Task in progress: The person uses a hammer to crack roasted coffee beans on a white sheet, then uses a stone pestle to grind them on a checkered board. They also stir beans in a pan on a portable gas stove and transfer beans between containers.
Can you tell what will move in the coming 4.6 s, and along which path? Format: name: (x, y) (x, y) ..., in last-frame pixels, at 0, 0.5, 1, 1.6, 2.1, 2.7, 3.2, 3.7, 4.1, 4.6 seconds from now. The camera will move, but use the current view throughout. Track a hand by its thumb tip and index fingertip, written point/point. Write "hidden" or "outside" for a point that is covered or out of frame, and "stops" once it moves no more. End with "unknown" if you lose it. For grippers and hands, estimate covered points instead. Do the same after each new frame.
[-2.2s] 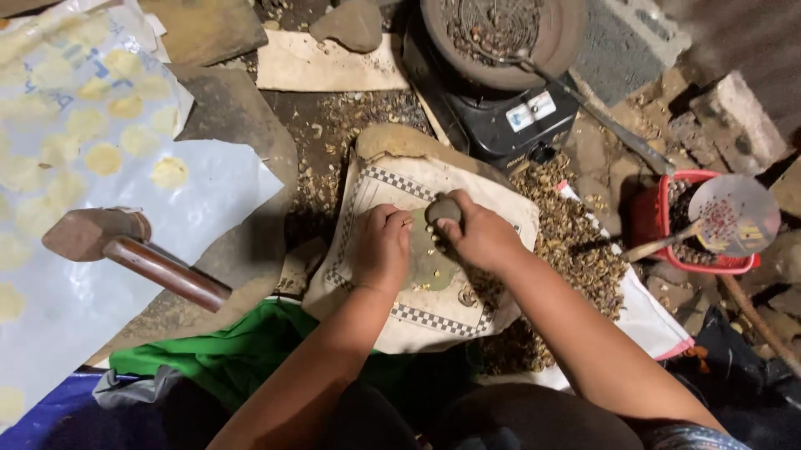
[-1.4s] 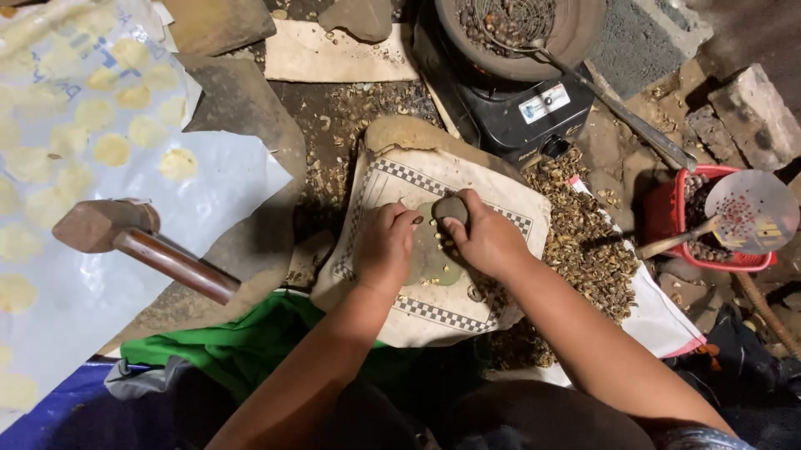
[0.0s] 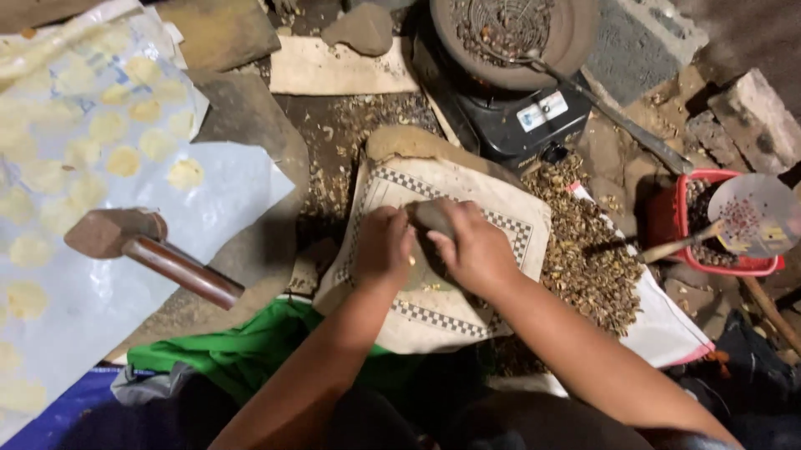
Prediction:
round grey stone pestle: (433, 217) (438, 219) (419, 224) (441, 216) (490, 218) stops
left hand: (415, 235)/(408, 218) (402, 234)/(406, 221) (407, 239)/(401, 213) (395, 238)/(405, 219) (384, 232)/(399, 217) (439, 256)/(443, 249) (373, 246)/(364, 252) (371, 245)/(371, 248) (396, 235)/(398, 224) (371, 228)/(388, 233)
right hand: (434, 230)/(442, 193) (433, 227)/(447, 202) (421, 241)/(417, 210) (444, 240)/(444, 210) (460, 260)/(461, 250) (464, 257)/(465, 249) (455, 274)/(458, 275) (420, 256)/(423, 249) (418, 244)/(418, 243) (401, 280)/(399, 252)

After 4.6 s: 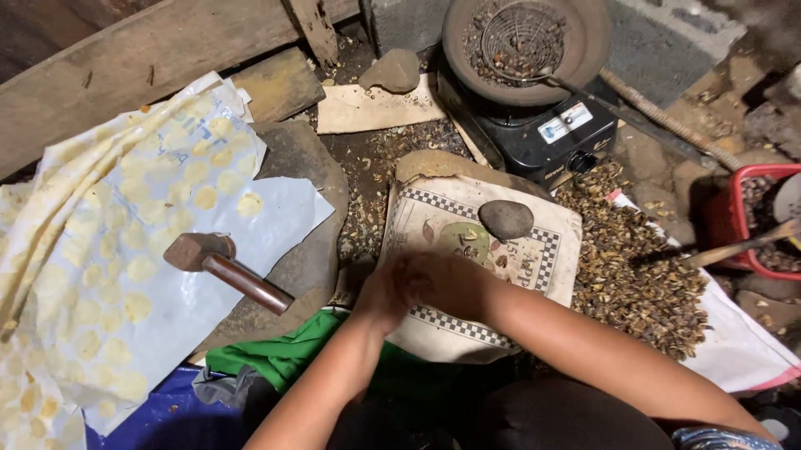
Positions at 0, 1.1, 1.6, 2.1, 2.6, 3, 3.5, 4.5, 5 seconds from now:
short-handled metal hammer: (225, 267) (248, 271) (173, 219) (192, 246) (209, 247) (191, 245) (171, 247) (159, 250) (191, 273)
left hand: (396, 253)/(411, 256) (166, 256)/(162, 252) (213, 246)/(209, 240) (136, 277)/(126, 268) (133, 283)/(124, 278) (175, 279)/(175, 271) (191, 261)/(186, 258) (193, 289)/(193, 269) (135, 294)/(106, 279)
right hand: (414, 292)/(412, 268) (278, 285)/(302, 268) (217, 227)/(231, 227) (228, 254)/(251, 239) (244, 257)/(268, 233) (229, 254)/(251, 232) (214, 254)/(230, 241) (204, 255)/(227, 238) (232, 280)/(250, 259)

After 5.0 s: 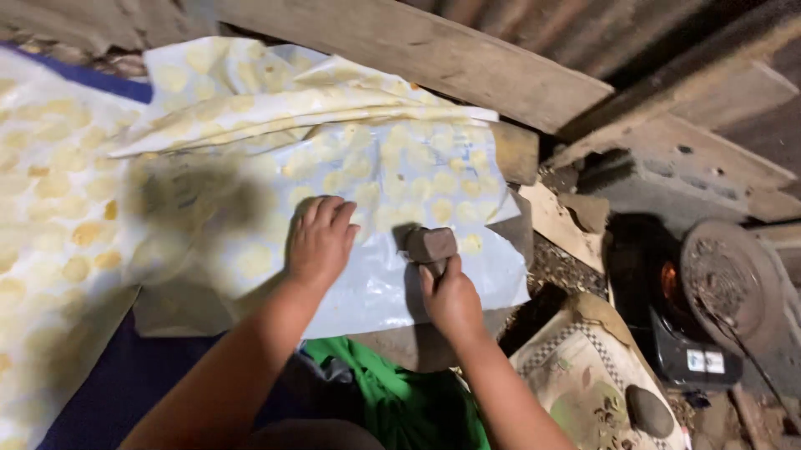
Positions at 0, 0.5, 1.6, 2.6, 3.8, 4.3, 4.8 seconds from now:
short-handled metal hammer: (434, 256) (439, 245) (446, 247) (460, 236) (472, 210) (412, 237) (417, 238)
left hand: (356, 223)/(351, 194) (351, 218)/(363, 213) (338, 214)/(341, 201) (389, 247)/(392, 241) (381, 235)/(387, 222) (299, 230)/(294, 210) (353, 248)/(352, 231)
right hand: (423, 270)/(448, 263) (429, 256)/(451, 248) (431, 255)/(454, 243) (449, 252)/(464, 258) (457, 230)/(470, 243) (407, 251)/(429, 244) (406, 252)/(425, 251)

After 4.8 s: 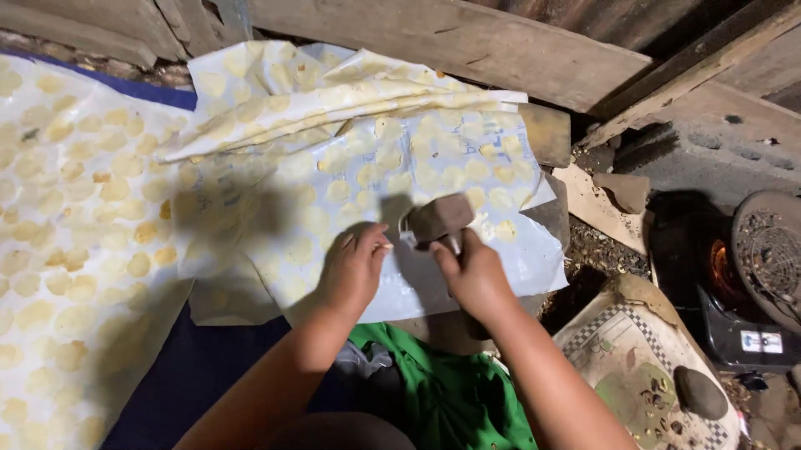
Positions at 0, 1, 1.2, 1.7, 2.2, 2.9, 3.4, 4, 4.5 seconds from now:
short-handled metal hammer: (444, 231) (417, 248) (442, 293) (516, 248) (418, 228) (412, 244) (468, 304) (506, 284) (506, 284)
long-handled wire skimmer: (786, 275) (786, 275) (786, 275) (786, 275) (786, 275) (786, 275) (786, 275) (786, 275) outside
left hand: (381, 244)/(381, 227) (325, 172)/(319, 160) (320, 160)/(317, 163) (401, 251)/(395, 222) (359, 213)/(345, 182) (342, 219)/(341, 188) (410, 230)/(402, 183) (362, 241)/(354, 190) unknown
right hand: (434, 245)/(452, 243) (409, 265)/(431, 259) (433, 306)/(456, 296) (491, 268)/(483, 258) (409, 247)/(432, 241) (415, 262)/(435, 253) (468, 319)/(488, 314) (650, 385)/(650, 372) outside

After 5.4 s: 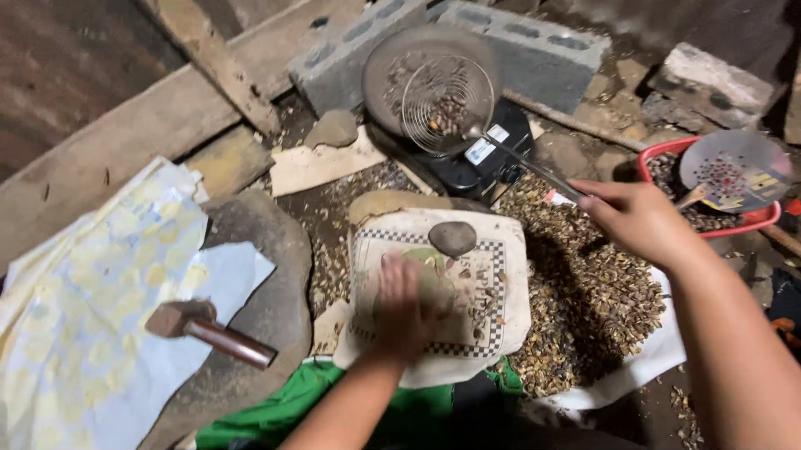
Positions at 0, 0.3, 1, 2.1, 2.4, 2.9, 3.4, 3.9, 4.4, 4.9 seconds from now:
round grey stone pestle: (452, 238) (452, 238) (452, 238) (452, 238) (452, 238) (452, 238) (452, 238) (452, 238) (479, 246) (444, 256)
long-handled wire skimmer: (501, 146) (475, 246) (557, 241) stops
perforated metal ladle with wooden handle: (711, 185) (711, 185) (711, 185) (467, 72) (485, 90) (460, 91) (458, 64) (442, 82) (425, 96) (425, 96)
left hand: (445, 304)/(413, 261) (437, 287)/(379, 242) (428, 277)/(425, 260) (431, 292)/(422, 264) (431, 293)/(421, 265) (427, 292)/(419, 263) (424, 288)/(416, 263) (413, 279)/(407, 256) (425, 277)/(426, 267) (418, 269)/(412, 252)
right hand: (582, 205)/(572, 185) (583, 304)/(556, 271) (622, 242)/(605, 261) (516, 141)/(518, 120) (533, 127)/(529, 111) (489, 148)/(488, 139) (508, 133)/(509, 110) (491, 151)/(493, 131) (470, 246)/(467, 226) (439, 273)/(441, 246)

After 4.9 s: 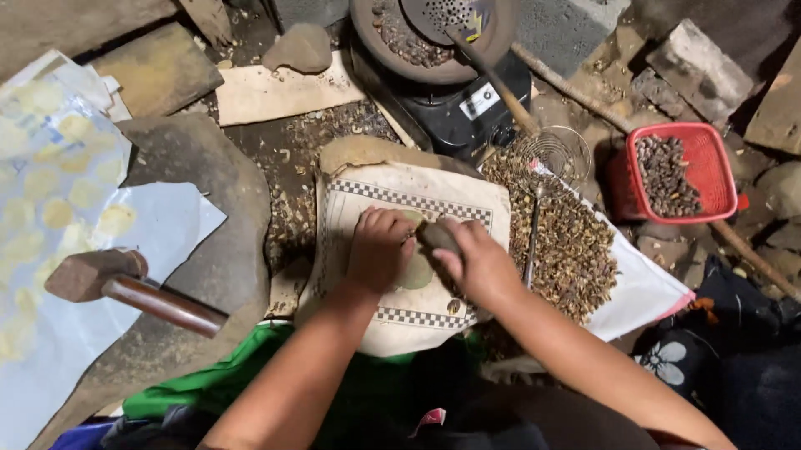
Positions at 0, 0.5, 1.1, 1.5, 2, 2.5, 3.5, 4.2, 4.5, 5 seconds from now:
round grey stone pestle: (438, 238) (434, 224) (446, 236) (451, 237) (449, 231) (439, 225) (411, 246) (426, 216) (423, 232) (416, 207)
left hand: (413, 249)/(411, 231) (411, 241)/(410, 230) (410, 242)/(412, 230) (408, 239)/(410, 230) (424, 245)/(423, 232) (406, 234)/(408, 218) (395, 239)/(394, 230) (399, 237)/(396, 225) (401, 240)/(397, 228) (394, 233)/(392, 217)
right hand: (439, 258)/(445, 230) (429, 235)/(428, 211) (443, 246)/(448, 222) (441, 231)/(445, 216) (447, 247)/(453, 221) (438, 237)/(445, 212) (418, 260)/(414, 234) (424, 228)/(429, 205) (424, 253)/(424, 226) (416, 220)/(417, 195)

